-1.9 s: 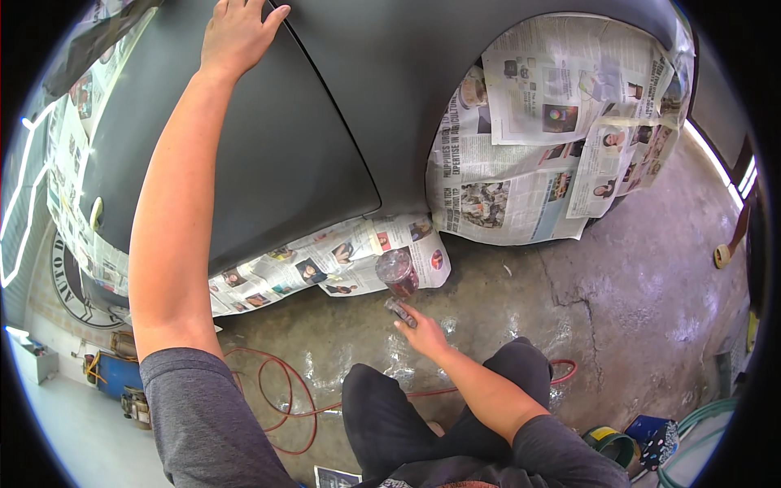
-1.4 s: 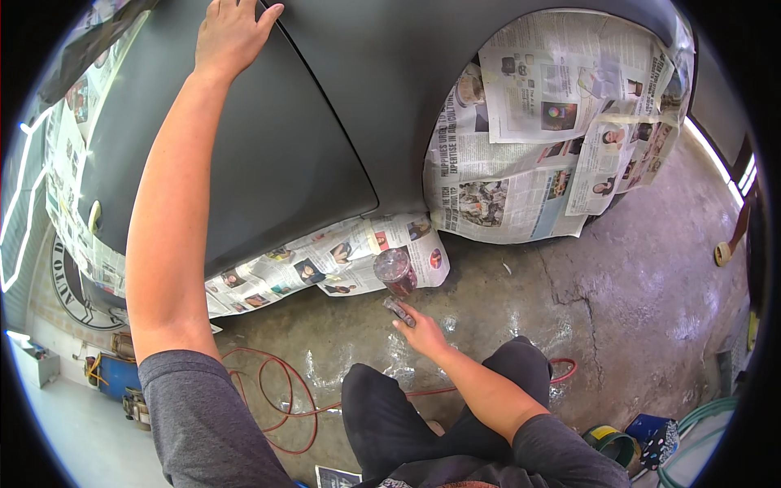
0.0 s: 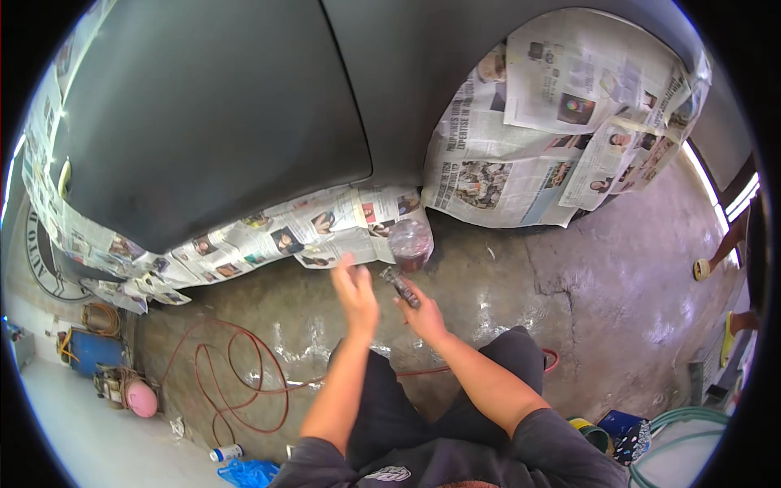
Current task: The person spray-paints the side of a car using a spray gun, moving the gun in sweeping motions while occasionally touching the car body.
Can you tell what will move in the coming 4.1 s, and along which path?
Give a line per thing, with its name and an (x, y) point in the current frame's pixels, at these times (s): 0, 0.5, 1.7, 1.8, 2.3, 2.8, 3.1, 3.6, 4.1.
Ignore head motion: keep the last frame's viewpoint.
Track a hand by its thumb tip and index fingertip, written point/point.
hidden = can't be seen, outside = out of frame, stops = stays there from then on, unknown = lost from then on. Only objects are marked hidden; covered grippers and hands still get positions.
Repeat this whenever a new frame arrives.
paint spray gun with cup: (403, 266) (434, 262) (436, 257) (434, 258) (440, 259) (431, 266) (432, 262) (436, 257) (447, 238)
red air hose: (275, 389) (271, 383) (265, 382) (263, 384) (261, 386) (231, 388) (235, 385) (258, 381) (261, 382)
left hand: (362, 272)/(352, 257) (428, 319)/(439, 318) (432, 320)/(442, 318) (433, 320)/(442, 318) (438, 320)/(448, 318) (248, 212)/(220, 209) (260, 203)/(233, 197) (310, 233)/(311, 228) (440, 305)/(449, 300)
right hand: (393, 301)/(401, 281) (415, 293)/(421, 283) (418, 282)/(421, 283) (418, 282)/(422, 282) (422, 282)/(427, 281) (418, 289)/(423, 288) (421, 286)/(425, 286) (415, 286)/(423, 278) (424, 265)/(427, 268)

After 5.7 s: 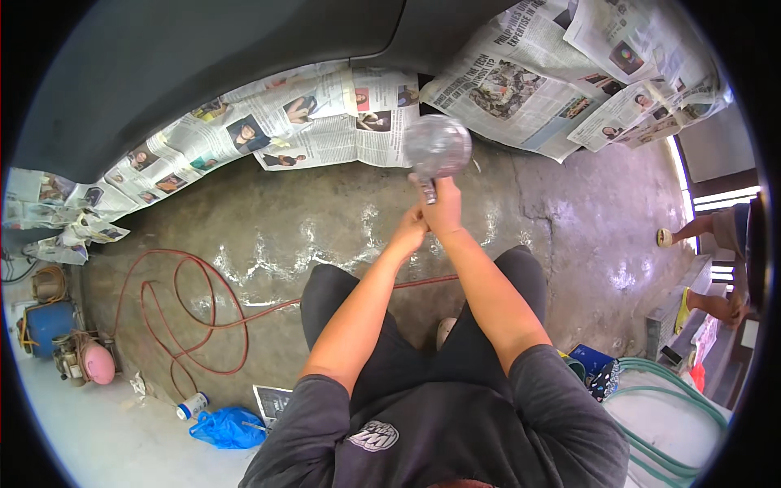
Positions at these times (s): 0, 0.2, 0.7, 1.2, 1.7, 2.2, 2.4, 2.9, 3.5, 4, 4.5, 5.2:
paint spray gun with cup: (432, 165) (479, 165) (426, 150) (462, 161) (442, 144) (378, 142) (480, 159) (427, 129) (520, 123) (441, 109) (427, 52) (261, 47)
red air hose: (244, 320) (245, 316) (248, 318) (249, 320) (235, 321) (240, 326) (246, 325) (226, 312) (191, 289) (159, 297) (99, 310) (78, 322)
left hand: (436, 212)/(440, 205) (448, 216)/(454, 212) (408, 231)/(415, 228) (423, 238)/(432, 236) (418, 231)/(427, 227) (387, 228)/(394, 218) (440, 240)/(449, 235) (409, 229)/(416, 222) (506, 243)/(510, 242) (404, 298)/(412, 284) (236, 426)/(246, 414) (219, 434)/(221, 411)
right hand: (417, 188)/(427, 168) (441, 180)/(458, 168) (392, 185)/(408, 173) (421, 190)/(439, 182) (402, 183)/(420, 171) (352, 192)/(373, 169) (436, 194)/(452, 183) (387, 171)/(406, 160) (502, 146)/(515, 145) (378, 125)/(419, 133) (334, 91)/(394, 122) (178, 122)/(252, 130)

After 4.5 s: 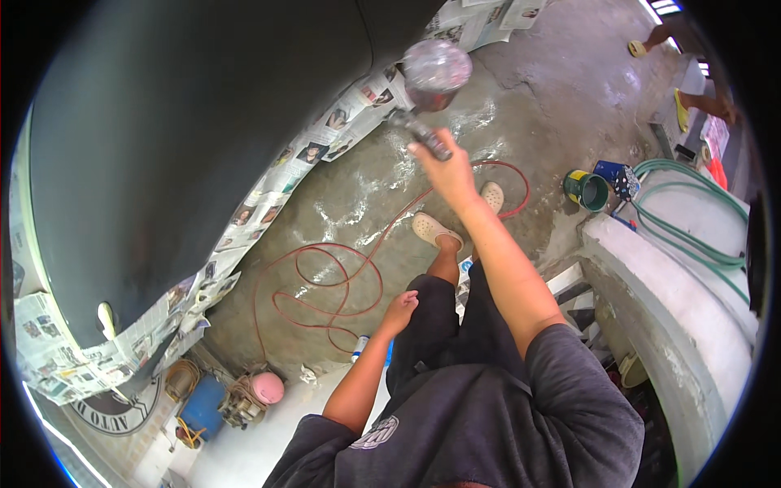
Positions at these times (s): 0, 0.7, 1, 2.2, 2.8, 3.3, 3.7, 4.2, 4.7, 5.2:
paint spray gun with cup: (423, 110) (373, 142) (431, 106) (537, 82) (382, 129) (580, 61) (481, 72) (461, 66) (577, 47) (382, 94)
red air hose: (369, 257) (363, 269) (368, 273) (374, 278) (343, 285) (358, 286) (358, 301) (366, 312) (365, 318) (374, 324)
left hand: (417, 300)/(417, 292) (410, 311)/(402, 301) (413, 309)/(402, 295) (400, 315)/(385, 302) (401, 335)/(389, 326) (385, 316)/(384, 325) (357, 315)/(362, 318) (350, 313)/(352, 313) (359, 312)/(362, 313) (369, 307)/(371, 306)
right hand: (412, 147)/(428, 139) (374, 181)/(391, 168) (416, 150)/(433, 142) (500, 111)/(514, 111) (379, 179)/(392, 164) (541, 87)/(548, 90) (451, 121)/(470, 111) (440, 115)/(457, 102) (535, 79)/(550, 83) (390, 160)/(408, 131)

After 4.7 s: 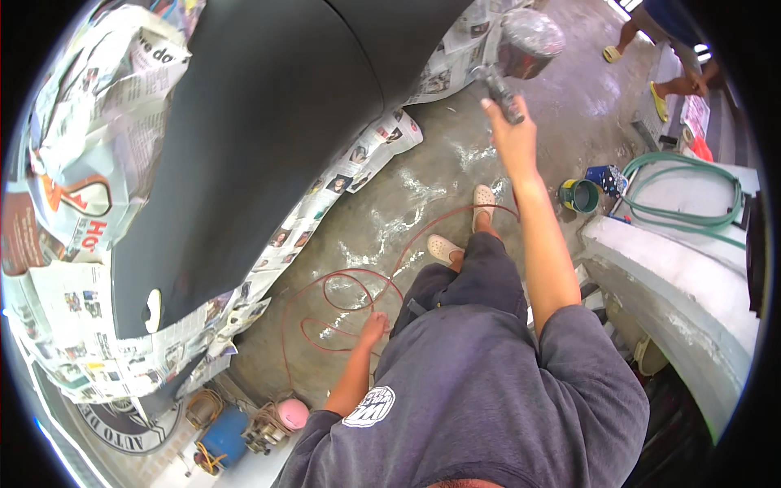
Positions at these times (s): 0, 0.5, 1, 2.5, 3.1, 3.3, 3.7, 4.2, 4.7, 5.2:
paint spray gun with cup: (508, 76) (393, 127) (558, 29) (479, 29) (355, 96) (337, 111) (380, 68) (538, 5) (331, 82) outside
red air hose: (390, 281) (397, 276) (399, 280) (383, 285) (367, 289) (361, 293) (364, 291) (380, 287) (380, 291) (392, 283)
left hand: (385, 315)/(387, 317) (393, 309)/(395, 310) (400, 296)/(403, 298) (404, 295)/(407, 295) (403, 304)/(406, 303) (404, 302)/(407, 302) (401, 298)/(404, 299) (395, 290)/(398, 290) stops
right hand: (482, 105)/(497, 105) (401, 164)/(411, 149) (535, 50)/(544, 52) (462, 64)/(473, 63) (355, 147)/(367, 131) (342, 161)/(354, 145) (384, 113)/(398, 102) (500, 30)/(511, 35) (345, 136)/(357, 122) (463, 21)/(482, 23)

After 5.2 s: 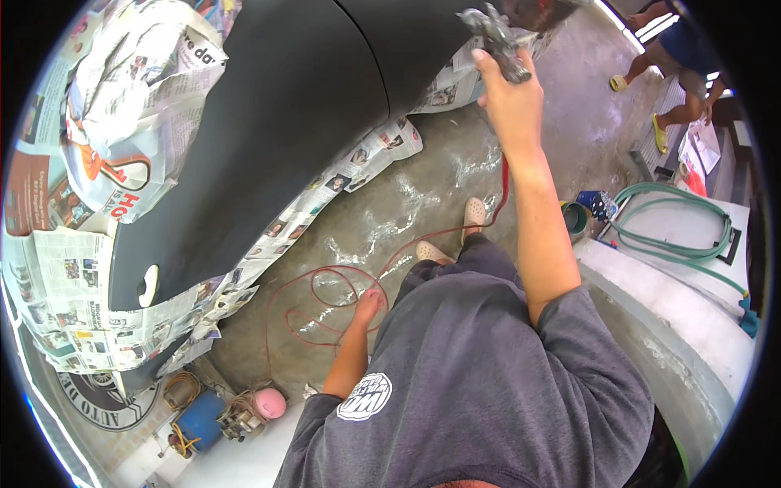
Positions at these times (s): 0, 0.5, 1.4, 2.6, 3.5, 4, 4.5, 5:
paint spray gun with cup: (506, 30) (321, 73) outside (301, 132) (372, 111) (388, 60) (578, 12) (536, 35)
red air hose: (378, 279) (400, 263) (355, 307) (335, 281) (287, 297) (386, 240) (400, 228) (457, 189)
left hand: (378, 292)/(381, 292) (373, 298)/(375, 297) (356, 290)/(357, 290) (324, 297)/(322, 292) (343, 276)/(342, 273) (356, 257)/(356, 254) (471, 172)/(472, 166) (550, 135)/(549, 128)
right hand: (469, 55)/(486, 56) (325, 123)/(341, 111) (266, 14)/(287, 17) (280, 169)/(306, 154) (347, 159)/(378, 141) (374, 110)/(393, 104) (553, 30)/(553, 36) (546, 59)/(539, 60)

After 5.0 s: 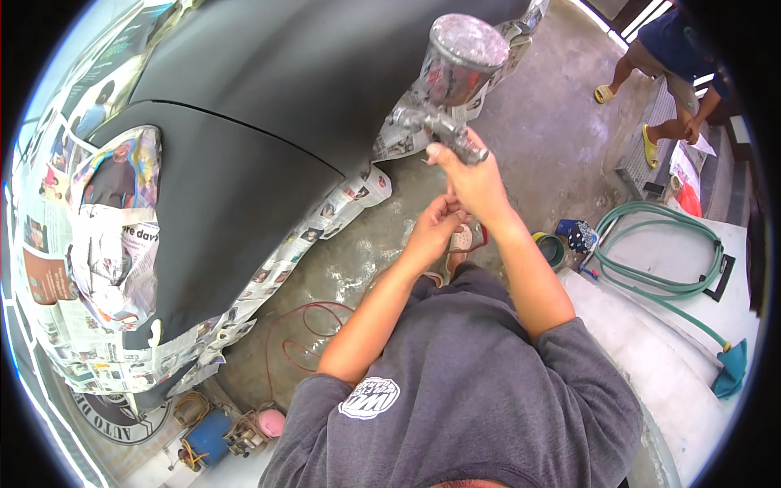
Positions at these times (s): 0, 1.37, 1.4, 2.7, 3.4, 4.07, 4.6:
paint spray gun with cup: (442, 104) (483, 135) (469, 142) (432, 129) (546, 68) (590, 44) (561, 40)
red air hose: (330, 307) (371, 285) (370, 283) (364, 321) (466, 240) (492, 195) (503, 203)
left hand: (464, 214)/(469, 203) (372, 314)/(372, 312) (373, 315)/(373, 313) (395, 322)/(394, 319) (433, 273)/(428, 269) (433, 264)/(426, 262) (440, 253)/(434, 252)
right hand: (435, 146)/(438, 141) (482, 149)/(488, 135) (475, 157)/(478, 141) (432, 170)/(444, 158) (544, 89)/(541, 92) (580, 53)/(579, 61) (566, 62)/(562, 65)

